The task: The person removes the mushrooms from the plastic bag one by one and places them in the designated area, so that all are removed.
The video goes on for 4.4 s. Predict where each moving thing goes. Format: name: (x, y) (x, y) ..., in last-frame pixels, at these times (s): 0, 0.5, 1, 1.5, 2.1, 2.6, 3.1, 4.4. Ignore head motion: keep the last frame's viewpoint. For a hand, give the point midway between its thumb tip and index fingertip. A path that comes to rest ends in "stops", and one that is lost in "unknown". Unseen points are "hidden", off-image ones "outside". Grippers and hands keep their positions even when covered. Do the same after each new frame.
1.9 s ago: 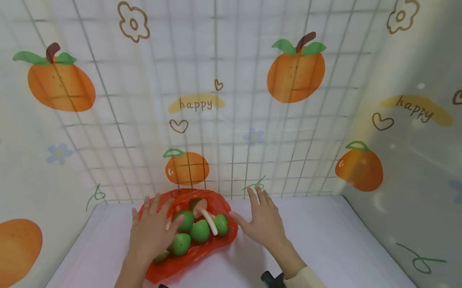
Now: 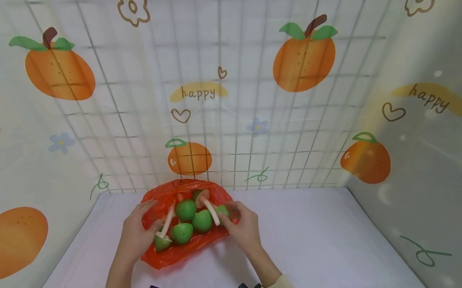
right hand: (237, 206) (235, 213) (232, 218) (229, 216) (234, 209) (239, 205) (241, 204) (245, 198)

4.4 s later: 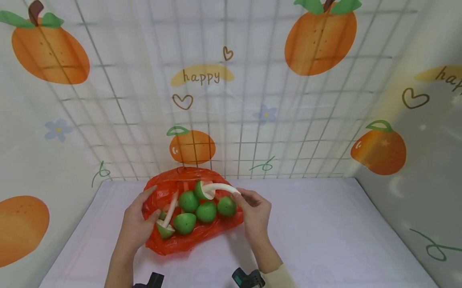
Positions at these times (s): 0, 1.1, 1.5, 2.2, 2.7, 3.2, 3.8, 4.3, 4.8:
green-capped toy mushroom: (212, 188) (231, 177) (246, 174) (259, 183) (262, 191) (264, 194) (270, 198) stops
right hand: (250, 189) (274, 178) (288, 177) (297, 185) (298, 191) (301, 195) (308, 204) stops

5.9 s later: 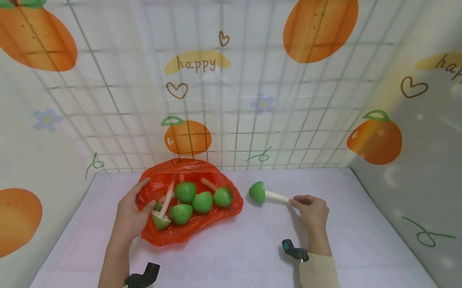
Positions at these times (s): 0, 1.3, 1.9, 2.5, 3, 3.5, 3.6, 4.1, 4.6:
right hand: (305, 197) (302, 182) (274, 175) (246, 181) (239, 186) (241, 188) (241, 188) (243, 190) (243, 192)

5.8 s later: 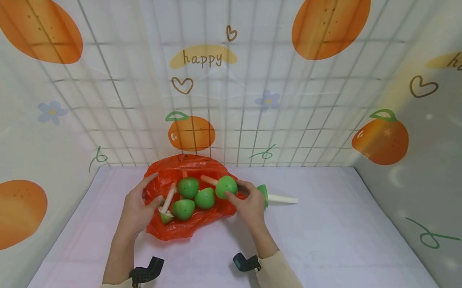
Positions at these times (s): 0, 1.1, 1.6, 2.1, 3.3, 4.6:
green-capped toy mushroom: (222, 186) (235, 174) (259, 169) (278, 171) (299, 188) (298, 197)
right hand: (245, 184) (263, 173) (286, 170) (303, 172) (323, 187) (320, 193)

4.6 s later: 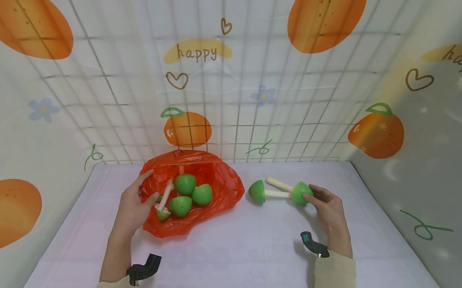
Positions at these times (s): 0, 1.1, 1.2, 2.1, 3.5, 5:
right hand: (316, 187) (324, 179) (324, 177) (287, 170) (225, 180) (204, 178)

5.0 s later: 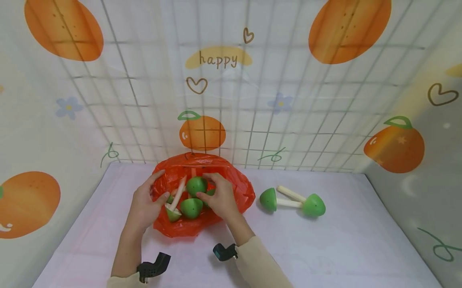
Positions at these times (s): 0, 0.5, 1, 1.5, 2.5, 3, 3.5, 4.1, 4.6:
green-capped toy mushroom: (196, 186) (197, 185) (197, 185) (198, 183) (210, 189) (231, 184) (262, 178) (285, 186) (294, 195)
right hand: (215, 182) (216, 182) (215, 182) (215, 182) (230, 189) (252, 186) (282, 181) (304, 187) (312, 194)

